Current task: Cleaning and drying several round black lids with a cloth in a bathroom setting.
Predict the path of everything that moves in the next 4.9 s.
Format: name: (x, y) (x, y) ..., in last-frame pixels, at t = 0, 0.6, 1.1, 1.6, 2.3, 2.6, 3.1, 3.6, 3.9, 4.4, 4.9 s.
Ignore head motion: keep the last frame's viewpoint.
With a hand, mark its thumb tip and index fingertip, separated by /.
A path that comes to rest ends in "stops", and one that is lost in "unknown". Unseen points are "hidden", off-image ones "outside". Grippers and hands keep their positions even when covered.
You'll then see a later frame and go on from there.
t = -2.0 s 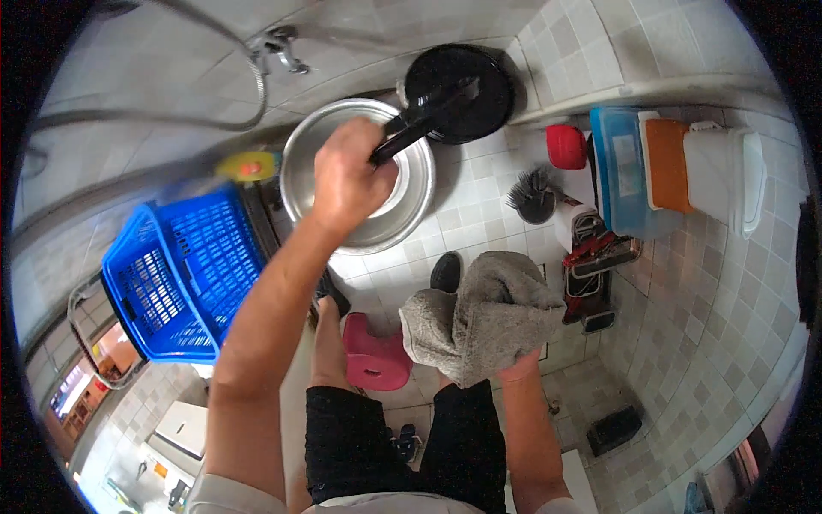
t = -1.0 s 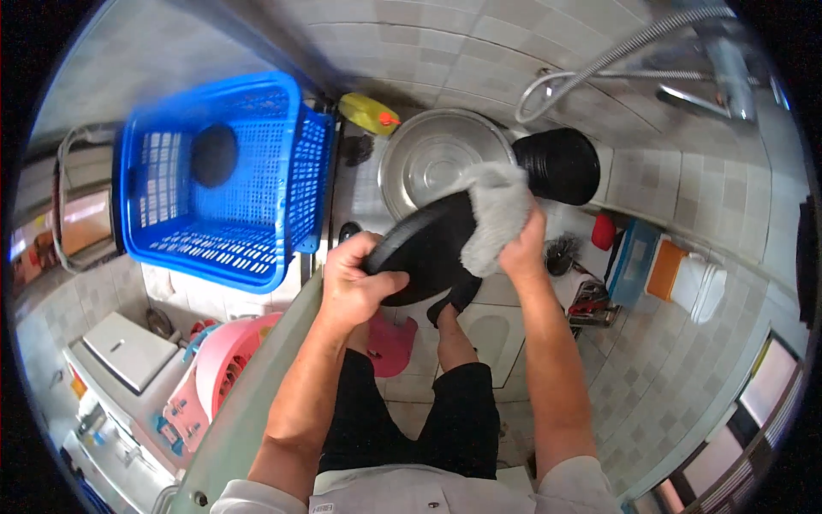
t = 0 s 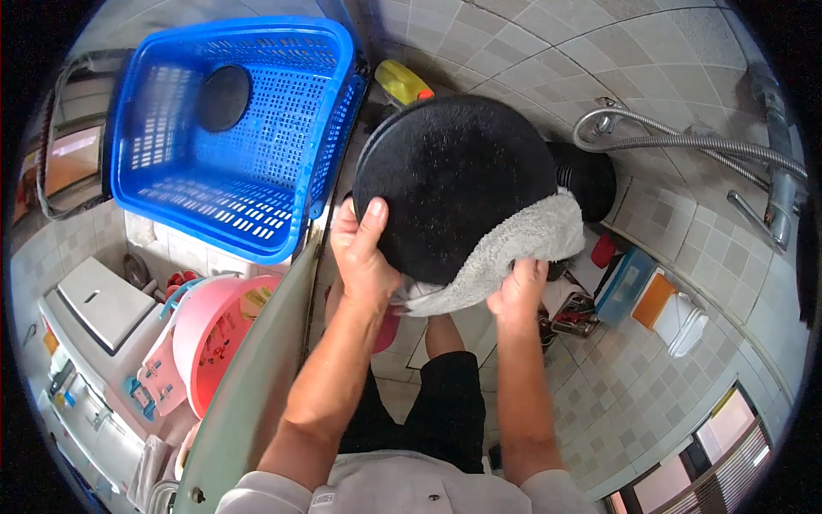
gray cloth: (509, 251) (535, 266) (508, 241) (444, 224) (499, 269) (443, 314) (448, 260) (446, 267) (478, 264) (455, 285) (470, 275)
round black lid: (455, 193) (479, 203) (449, 204) (454, 214) (468, 210) (431, 245) (452, 270) (450, 228) (430, 232) (442, 229) (436, 239)
left hand: (381, 207)/(383, 192) (413, 188)/(414, 189) (421, 224)/(419, 209) (427, 245)/(430, 230) (405, 221)/(413, 219) (391, 264)/(411, 221) (404, 295)/(432, 241) (385, 221)/(407, 215) (368, 217)/(388, 204) (385, 219)/(403, 208) (383, 229)/(401, 217)
right hand: (517, 241)/(523, 218) (527, 264)/(533, 242) (467, 283)/(473, 260) (450, 263)/(456, 231) (491, 290)/(501, 264) (445, 346)/(444, 321) (467, 254)/(468, 243) (419, 298)/(422, 294) (488, 279)/(494, 277) (456, 298)/(465, 297) (484, 275)/(493, 268)

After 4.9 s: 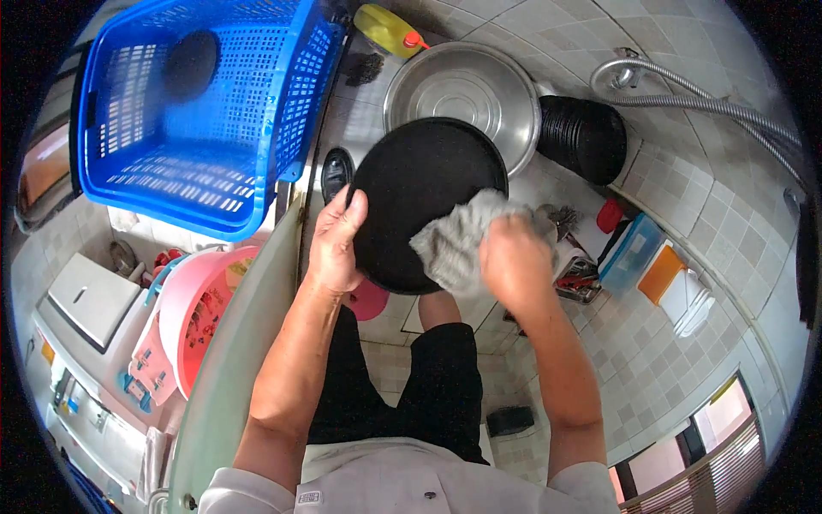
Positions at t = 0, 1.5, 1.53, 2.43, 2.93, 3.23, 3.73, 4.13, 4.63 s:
gray cloth: (470, 242) (436, 301) (435, 297) (176, 104) (215, 130) (224, 140) (254, 155) (376, 228) (526, 272)
round black lid: (428, 204) (189, 82) (188, 81) (191, 68) (194, 66) (198, 63) (189, 66) stops
left hand: (364, 192)/(388, 176) (207, 100)/(212, 92) (207, 99)/(212, 90) (220, 85)/(225, 79) (235, 84)/(239, 86) (238, 83)/(242, 87) (231, 90)/(231, 97) (212, 29)/(232, 36) (519, 285)/(516, 257)
right hand: (487, 242)/(497, 234) (445, 295)/(448, 279) (444, 292)/(448, 276) (161, 88)/(189, 64) (208, 110)/(224, 103) (216, 123)/(234, 121) (253, 133)/(268, 126) (415, 241)/(396, 204) (533, 296)/(532, 261)

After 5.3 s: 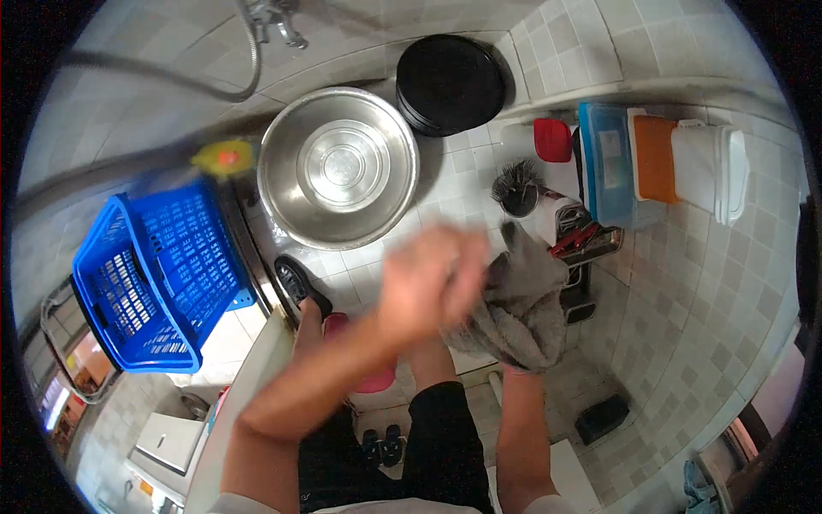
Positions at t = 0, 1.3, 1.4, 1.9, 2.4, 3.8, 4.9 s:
gray cloth: (514, 306) (508, 308) (508, 290) (386, 237) (318, 258) (407, 274) (339, 352)
round black lid: (453, 81) (424, 135) (384, 174) (292, 289) (252, 279) (292, 232) (291, 250)
left hand: (472, 261)/(478, 248) (423, 183)/(422, 176) (380, 220)/(377, 205) (321, 312)/(309, 296) (222, 331)/(206, 330) (212, 286)/(215, 272) (247, 299)/(252, 270)
right hand: (504, 312)/(506, 288) (499, 313)/(509, 288) (498, 302)/(507, 275) (383, 255)/(387, 218) (282, 254)/(298, 213) (411, 253)/(391, 250) (341, 224)/(340, 212)

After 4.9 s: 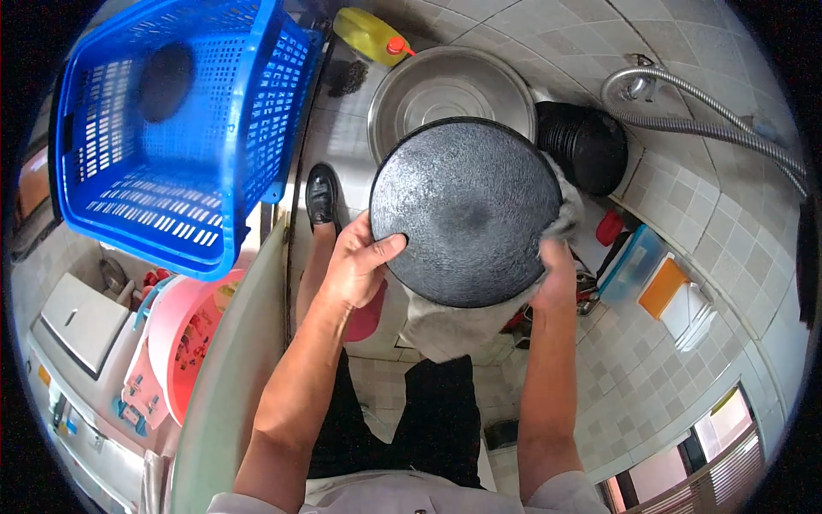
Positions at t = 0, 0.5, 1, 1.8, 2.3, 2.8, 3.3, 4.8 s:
gray cloth: (462, 328) (428, 276) (497, 214) (486, 198) (409, 258) (444, 290) (398, 291) (385, 278)
round black lid: (465, 212) (417, 231) (439, 264) (434, 243) (432, 224) (388, 216) (164, 90) (171, 85)
left hand: (406, 237)/(407, 202) (387, 238)/(411, 219) (392, 257)/(424, 237) (395, 226)/(419, 212) (389, 215)/(413, 205) (334, 203)/(365, 180) (134, 160)/(160, 123) (173, 103)/(184, 103)
right hand: (549, 238)/(531, 217) (429, 338)/(427, 306) (496, 253)/(509, 214) (492, 231)/(503, 204) (423, 296)/(421, 269) (462, 317)/(463, 300) (423, 300)/(408, 273) (383, 190)/(397, 194)

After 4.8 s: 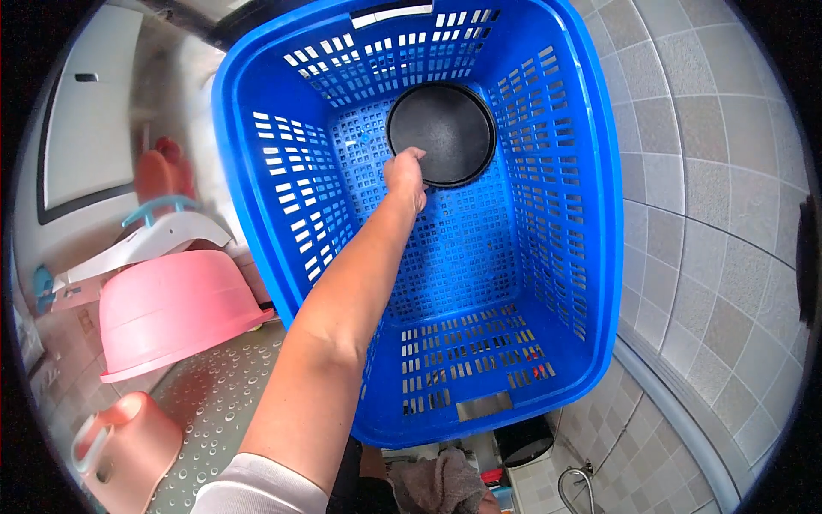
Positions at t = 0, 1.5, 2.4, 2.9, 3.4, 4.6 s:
gray cloth: (437, 484) (466, 506) (437, 492) (436, 491) (449, 505) (500, 468)
round black lid: (441, 134) (502, 262) stops
round black lid: (527, 450) (527, 450) (527, 450) (528, 439) (523, 471) (498, 460)
left hand: (421, 151)/(416, 154) (474, 501)/(477, 483) (485, 502)/(491, 502) (508, 438)/(508, 437) (511, 470)/(517, 474) (476, 493)/(493, 481)
right hand: (479, 459)/(469, 449) outside/(481, 491) (433, 500)/(442, 490) (439, 491)/(449, 483) (461, 494)/(472, 488) (510, 471)/(513, 457)

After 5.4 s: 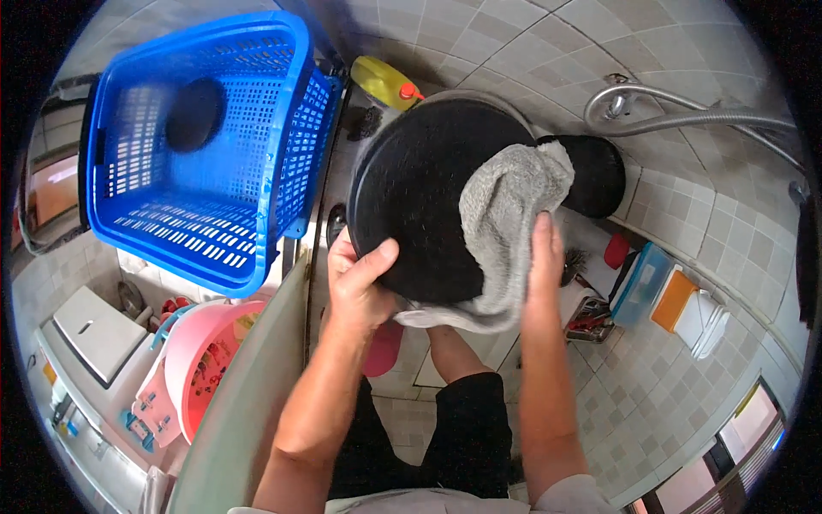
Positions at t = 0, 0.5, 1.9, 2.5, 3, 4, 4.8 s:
gray cloth: (505, 229) (490, 247) (432, 311) (494, 251) (412, 255) (429, 322) (397, 332)
round black lid: (443, 203) (438, 204) (447, 243) (443, 257) (455, 240) (439, 220) (204, 131)
left hand: (391, 245)/(391, 203) (397, 217)/(397, 195) (399, 261)/(429, 240) (386, 245)/(414, 235) (384, 236)/(411, 223) (385, 209)/(411, 201) (202, 157)/(213, 147)
right hand: (555, 212)/(538, 201) (506, 253)/(491, 244) (433, 349)/(436, 332) (514, 277)/(518, 259) (416, 300)/(418, 285) (445, 342)/(439, 321) (408, 319)/(404, 298)

